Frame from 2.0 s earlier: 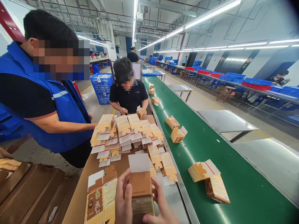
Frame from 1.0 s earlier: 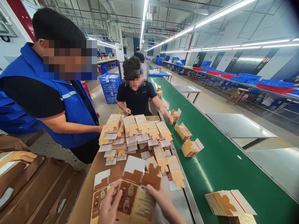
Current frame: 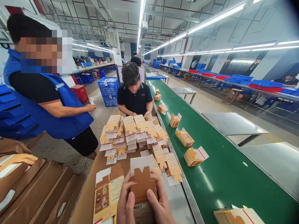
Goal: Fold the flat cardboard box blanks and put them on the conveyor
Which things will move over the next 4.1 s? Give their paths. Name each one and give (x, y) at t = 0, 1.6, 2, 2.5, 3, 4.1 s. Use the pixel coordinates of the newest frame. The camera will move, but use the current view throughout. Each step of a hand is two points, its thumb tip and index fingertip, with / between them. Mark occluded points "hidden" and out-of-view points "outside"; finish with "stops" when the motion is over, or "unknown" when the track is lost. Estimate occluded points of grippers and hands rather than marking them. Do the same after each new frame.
brown and yellow cardboard box: (143, 193) (134, 188) (137, 193) (143, 197) (147, 193) (146, 192)
left hand: (131, 190)/(135, 184) (118, 184)/(114, 178) (135, 202)/(128, 179) (132, 198)/(133, 187) (140, 186)/(145, 183) (139, 188)/(143, 195)
right hand: (151, 190)/(147, 177) (143, 172)/(142, 166) (148, 194)/(148, 171) (150, 192)/(147, 176) (151, 183)/(149, 185) (146, 222)/(144, 187)

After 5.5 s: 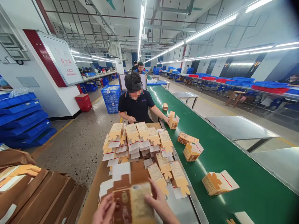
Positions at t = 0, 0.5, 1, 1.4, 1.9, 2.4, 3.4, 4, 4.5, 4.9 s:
brown and yellow cardboard box: (133, 199) (153, 200) (152, 212) (156, 215) (154, 223) outside outside outside outside outside
right hand: (147, 197)/(146, 184) (162, 221)/(156, 183) (159, 219)/(156, 198) (165, 219)/(164, 199) (162, 218)/(156, 217) (163, 223)/(159, 214) (158, 222)/(157, 201) (169, 223)/outside outside/(166, 219) outside

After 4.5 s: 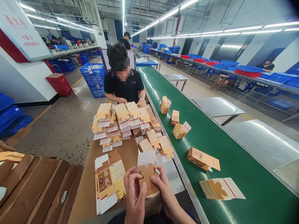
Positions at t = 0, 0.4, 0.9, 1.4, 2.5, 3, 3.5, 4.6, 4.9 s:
brown and yellow cardboard box: (149, 185) (148, 186) (146, 194) (147, 189) (153, 196) (150, 185) (152, 180) (152, 183) (153, 194)
left hand: (142, 181)/(143, 179) (143, 186)/(145, 178) (150, 209)/(144, 190) (147, 198)/(146, 187) (160, 220)/(148, 189) (146, 195)/(146, 180) (150, 190)/(148, 175) (140, 189)/(140, 164) (154, 213)/(142, 176)
right hand: (153, 177)/(153, 170) (155, 184)/(151, 173) (145, 210)/(142, 188) (150, 200)/(146, 182) (154, 216)/(144, 187) (154, 200)/(151, 179) (156, 189)/(153, 171) (159, 179)/(154, 168) (157, 192)/(151, 181)

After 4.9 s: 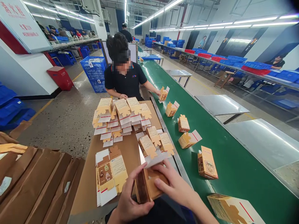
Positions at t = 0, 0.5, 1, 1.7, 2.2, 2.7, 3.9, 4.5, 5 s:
brown and yellow cardboard box: (150, 184) (151, 182) (152, 183) (148, 179) (152, 173) (153, 176) (153, 171) stops
left hand: (151, 201)/(141, 167) (155, 201)/(146, 170) (151, 205)/(148, 178) (149, 193)/(144, 174) (142, 196)/(141, 169) (143, 196)/(145, 168) (142, 167)/(143, 155) (140, 166)/(145, 162) (146, 174)/(149, 164)
right hand: (154, 182)/(149, 172) (156, 179)/(152, 171) (154, 180)/(151, 170) (151, 193)/(146, 172) (159, 198)/(159, 158) (155, 200)/(154, 166) (160, 167)/(160, 152) (158, 171)/(154, 163) (160, 173)/(156, 165)

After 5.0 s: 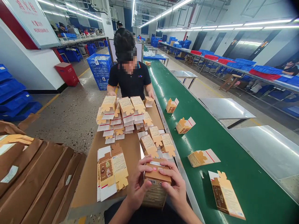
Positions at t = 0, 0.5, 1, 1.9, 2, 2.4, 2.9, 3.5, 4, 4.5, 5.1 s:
brown and yellow cardboard box: (156, 183) (158, 180) (161, 179) (160, 173) (161, 172) (161, 173) (161, 174) (160, 173) (160, 172) (159, 171) (156, 167)
left hand: (148, 183)/(151, 172) (147, 175)/(154, 172) (155, 177)/(157, 174) (155, 163)/(161, 159) (156, 162)/(162, 159) (157, 161)/(158, 149) (155, 159)/(157, 153) (152, 158)/(156, 153) (152, 159)/(158, 153) (150, 159)/(155, 154) (145, 150)/(146, 146)
right hand: (163, 184)/(159, 174) (168, 186)/(164, 173) (174, 177)/(169, 172) (173, 159)/(169, 162) (173, 159)/(169, 164) (176, 156)/(171, 161) (172, 158)/(168, 161) (171, 161)/(167, 162) (171, 160)/(167, 161) (170, 163)/(166, 162) (159, 166)/(162, 144)

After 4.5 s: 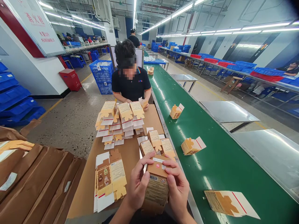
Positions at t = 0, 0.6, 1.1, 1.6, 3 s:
brown and yellow cardboard box: (156, 185) (154, 180) (155, 145) (157, 121) (157, 121)
brown and yellow cardboard box: (110, 177) (110, 177) hidden hidden (145, 172)
left hand: (148, 170)/(153, 164) (143, 159)/(144, 155) unknown
right hand: (169, 175)/(165, 174) (158, 178)/(161, 153) (156, 144)/(159, 138) (159, 132)/(161, 130) (154, 204)/(149, 173)

